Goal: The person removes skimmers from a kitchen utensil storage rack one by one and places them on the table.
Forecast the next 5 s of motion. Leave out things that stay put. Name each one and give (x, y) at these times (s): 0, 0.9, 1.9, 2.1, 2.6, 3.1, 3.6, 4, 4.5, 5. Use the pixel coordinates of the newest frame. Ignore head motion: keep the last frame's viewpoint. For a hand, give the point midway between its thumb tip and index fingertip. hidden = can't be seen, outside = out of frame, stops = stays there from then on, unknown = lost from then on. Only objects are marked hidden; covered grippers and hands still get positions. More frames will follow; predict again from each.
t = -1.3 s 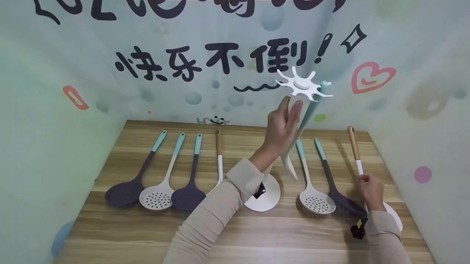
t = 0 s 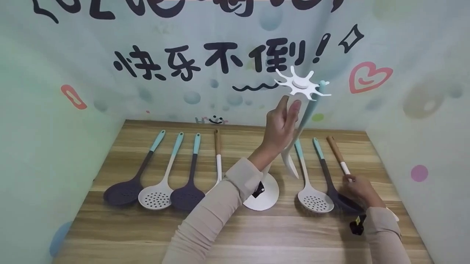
white skimmer with teal handle: (297, 134) (297, 134) (297, 134) (297, 134) (300, 139) (304, 141) (313, 142) (341, 142) (379, 143) (423, 150)
right hand: (342, 176) (338, 165) (301, 130) (299, 130) (297, 134) (300, 135) (307, 140) (335, 139) (373, 138) (416, 145)

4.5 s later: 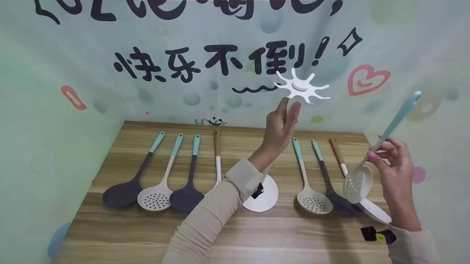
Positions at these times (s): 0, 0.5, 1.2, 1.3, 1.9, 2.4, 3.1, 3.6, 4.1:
white skimmer with teal handle: (377, 144) (421, 152) (427, 172) (427, 172) (420, 170) (393, 166) (375, 173) (373, 181) (373, 182)
right hand: (372, 140) (414, 147) (427, 162) (428, 162) (417, 164) (387, 165) (367, 168) (365, 177) (364, 176)

